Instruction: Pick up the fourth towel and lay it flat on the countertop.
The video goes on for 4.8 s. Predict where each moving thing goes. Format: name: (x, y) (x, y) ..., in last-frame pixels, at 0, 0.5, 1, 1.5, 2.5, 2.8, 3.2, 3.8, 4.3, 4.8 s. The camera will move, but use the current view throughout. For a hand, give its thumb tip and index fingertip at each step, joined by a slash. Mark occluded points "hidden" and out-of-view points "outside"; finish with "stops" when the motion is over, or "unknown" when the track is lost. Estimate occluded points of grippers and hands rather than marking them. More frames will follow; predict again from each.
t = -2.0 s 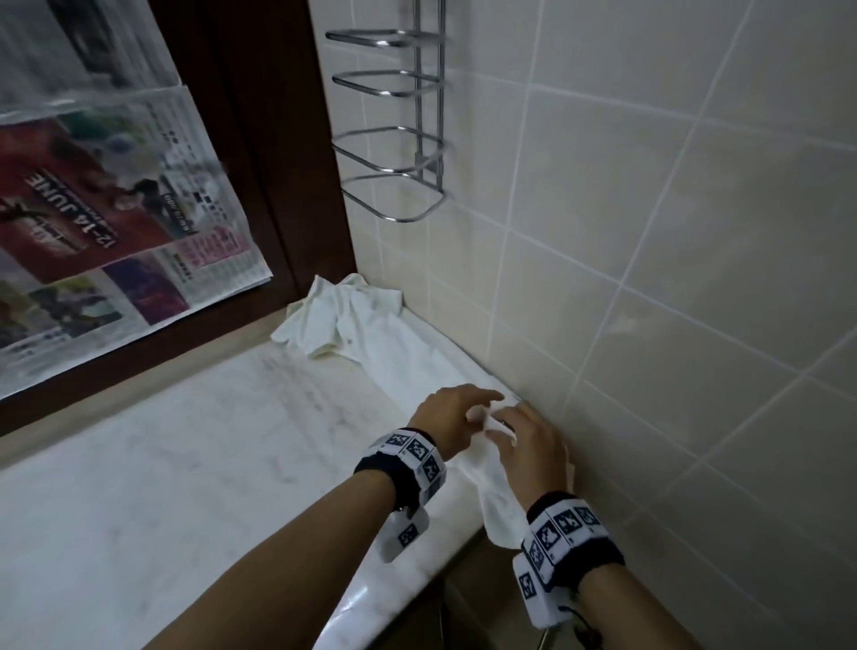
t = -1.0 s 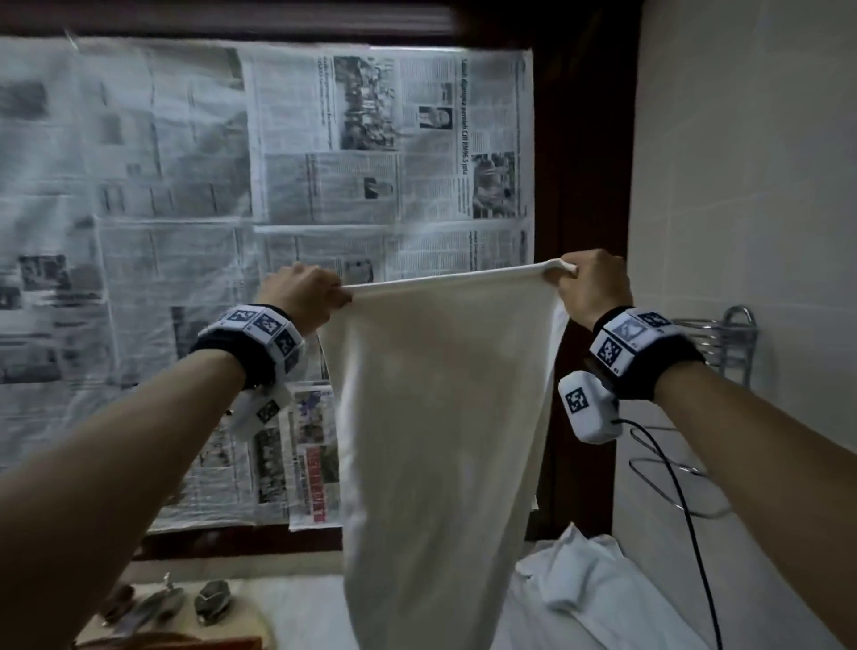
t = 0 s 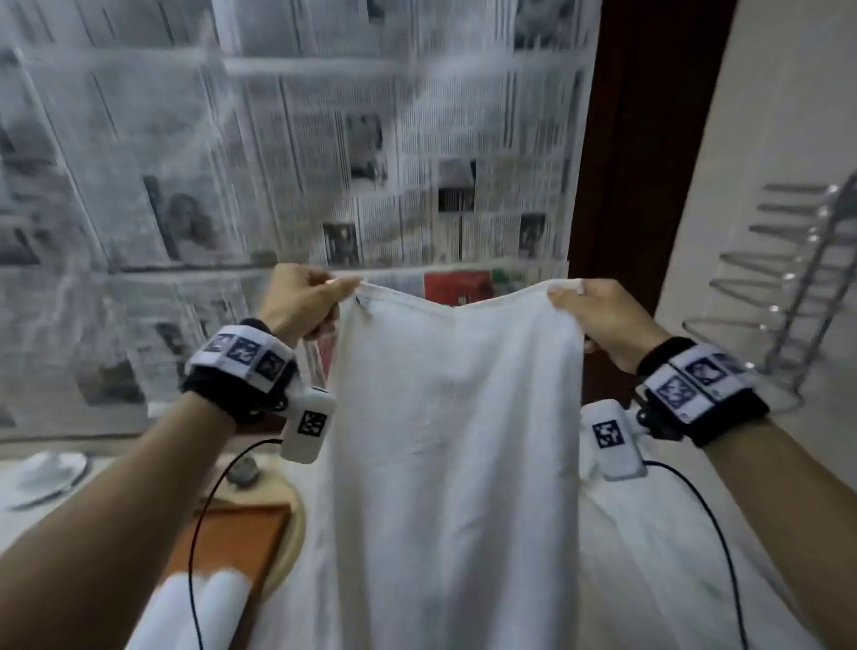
white hand towel: (458, 536) outside (451, 642) (442, 641) (448, 644) (444, 640) (442, 647) stops
left hand: (354, 282)/(344, 305) (395, 552)/(383, 551) (456, 629)/(437, 602) outside outside outside outside outside outside outside
right hand: (543, 286)/(535, 308) (467, 563)/(490, 530) outside/(452, 623) outside outside outside outside outside outside outside

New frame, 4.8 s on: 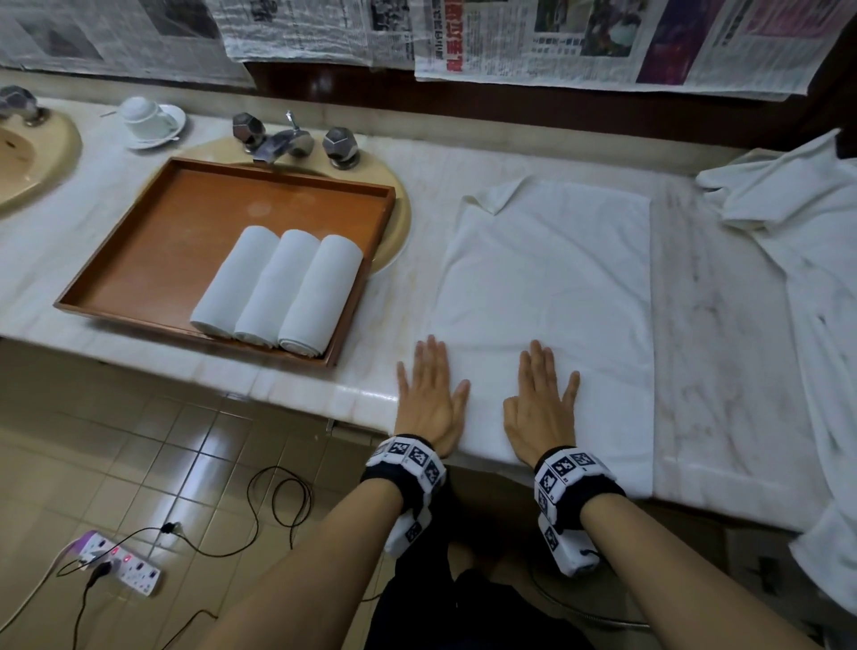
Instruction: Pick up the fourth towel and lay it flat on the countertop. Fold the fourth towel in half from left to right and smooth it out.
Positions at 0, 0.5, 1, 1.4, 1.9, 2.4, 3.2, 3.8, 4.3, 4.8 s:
white hand towel: (546, 339) (540, 331) (542, 329) (539, 330) (546, 321) (542, 315) (535, 308) (537, 307) (538, 321) (540, 322)
left hand: (466, 380)/(443, 344) (524, 357)/(510, 325) (503, 307)/(483, 283) (496, 263)/(473, 245) (536, 234)/(514, 221) (555, 204)/(549, 195) (504, 190)/(499, 173) (515, 233)/(512, 212) (493, 265)/(483, 242) (470, 325)/(451, 295)
right hand: (511, 395)/(524, 354) (536, 371)/(553, 334) (595, 335)/(615, 306) (603, 298)/(628, 276) (593, 254)/(619, 234) (567, 239)/(573, 206) (591, 216)/(603, 188) (569, 252)/(583, 226) (595, 300)/(622, 277) (589, 364)/(618, 335)

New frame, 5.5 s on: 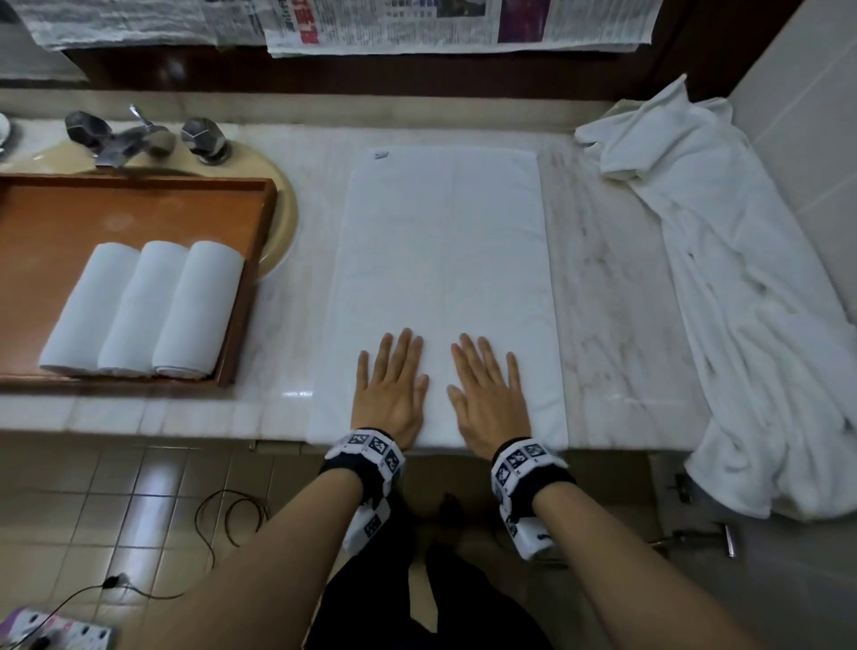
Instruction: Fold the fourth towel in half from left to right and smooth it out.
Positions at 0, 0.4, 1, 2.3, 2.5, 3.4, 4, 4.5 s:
white hand towel: (443, 306) (442, 306) (439, 311) (447, 290) (447, 296) (423, 274) (393, 272) (390, 286)
left hand: (421, 373)/(412, 337) (352, 371)/(338, 338) (366, 316)/(343, 293) (385, 206)/(369, 180) (384, 208)/(368, 181) (500, 247)/(487, 261) (391, 203)/(395, 226) (356, 222)/(350, 241)
right hand: (454, 384)/(458, 347) (498, 377)/(518, 344) (499, 325)/(537, 301) (519, 179)/(545, 155) (524, 163)/(530, 147) (474, 116)/(473, 104) (421, 97)/(416, 106) (378, 149)/(369, 152)

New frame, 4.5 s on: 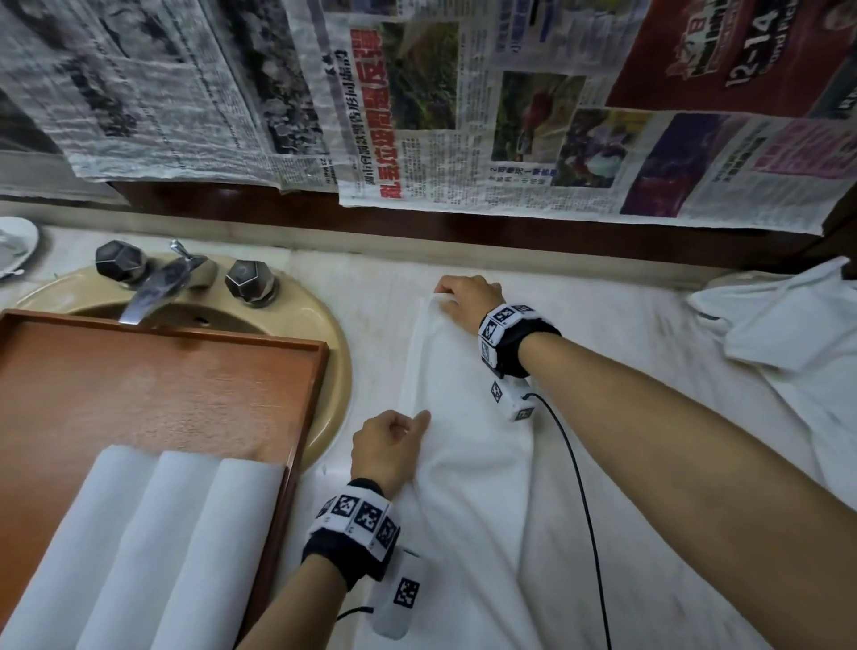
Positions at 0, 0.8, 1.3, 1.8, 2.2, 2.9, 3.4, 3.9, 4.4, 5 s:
white hand towel: (462, 496) (460, 489) (460, 492) (458, 504) (461, 544) (460, 576) (452, 580) (447, 605) (448, 618) (447, 616)
left hand: (425, 410)/(416, 434) (394, 401)/(399, 424) (408, 405)/(404, 425) (410, 410)/(401, 434) (421, 450)/(401, 437) outside outside outside outside outside
right hand: (452, 303)/(440, 302) (449, 301)/(445, 297) (447, 375)/(435, 335) (481, 392)/(484, 346) (508, 521)/(502, 483) (520, 577)/(511, 504) (493, 597)/(508, 576) (492, 625)/(508, 573) (522, 643)/(521, 620) outside

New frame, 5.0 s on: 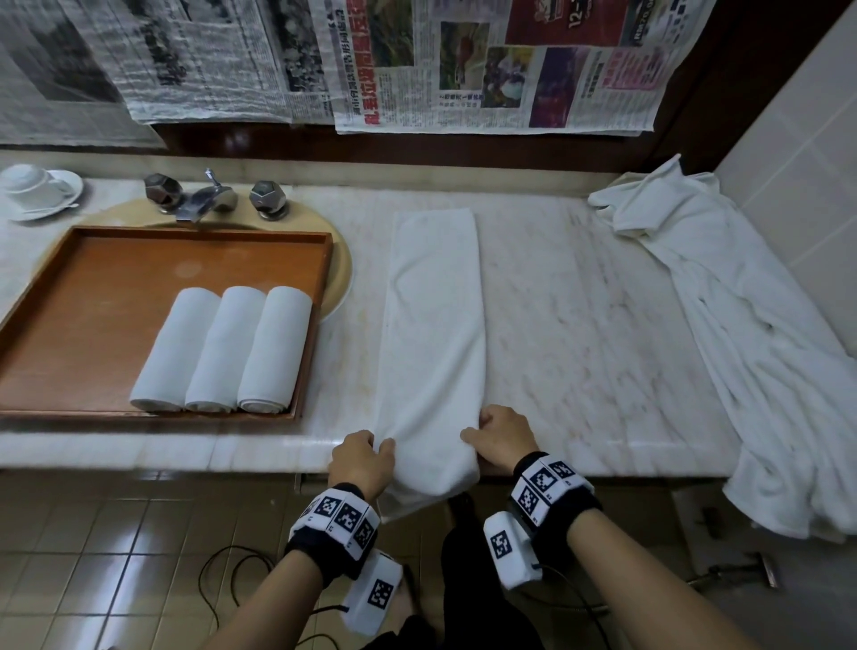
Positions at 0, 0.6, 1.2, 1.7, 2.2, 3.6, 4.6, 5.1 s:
white hand towel: (434, 365) (436, 367) (432, 366) (431, 364) (426, 360) (428, 355) (451, 324) (452, 308)
left hand: (386, 436)/(374, 457) (392, 440)/(383, 441) (378, 429)/(365, 425) (387, 422)/(367, 414) (381, 391)/(360, 384) (388, 304)/(371, 301) (444, 281)/(436, 256) (463, 255)/(453, 232)
right hand: (463, 427)/(477, 433) (476, 435)/(481, 397) (468, 442)/(457, 415) (465, 429)/(453, 407) (469, 409)/(464, 390) (465, 305)/(459, 302) (478, 269)/(479, 247) (467, 259)/(463, 233)

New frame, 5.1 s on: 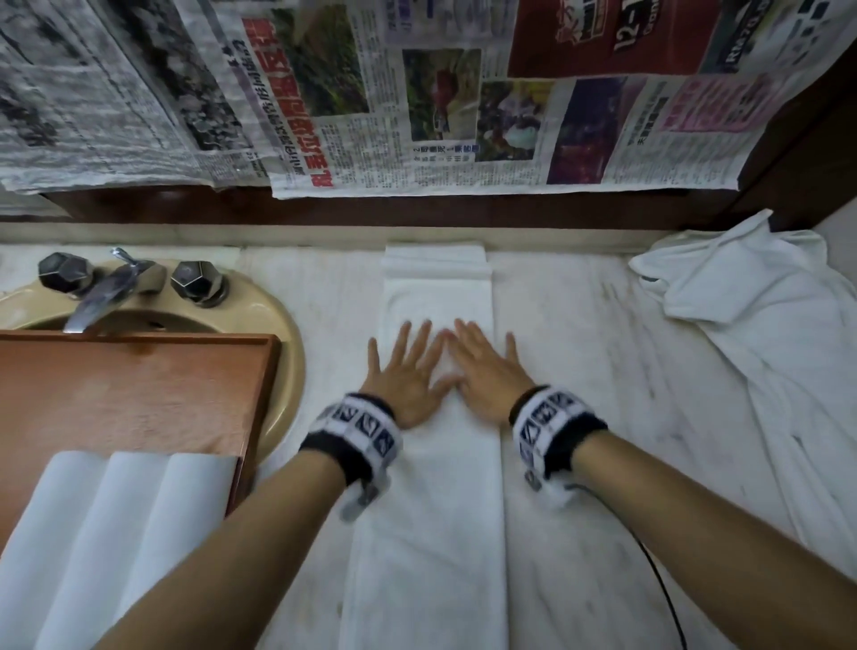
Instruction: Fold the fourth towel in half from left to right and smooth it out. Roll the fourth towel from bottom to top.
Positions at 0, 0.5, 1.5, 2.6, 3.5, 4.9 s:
white hand towel: (435, 442) (435, 462) (437, 474) (434, 470) (433, 449) (426, 471)
left hand: (451, 369)/(440, 327) (371, 459)/(349, 417) (377, 527)/(369, 518) (372, 550)/(351, 576) (427, 376)/(408, 342) (383, 512)/(374, 461)
right hand: (458, 368)/(454, 325) (480, 452)/(496, 405) (379, 458)/(374, 473) (385, 484)/(378, 433) (461, 426)/(472, 385) (474, 517)/(501, 466)

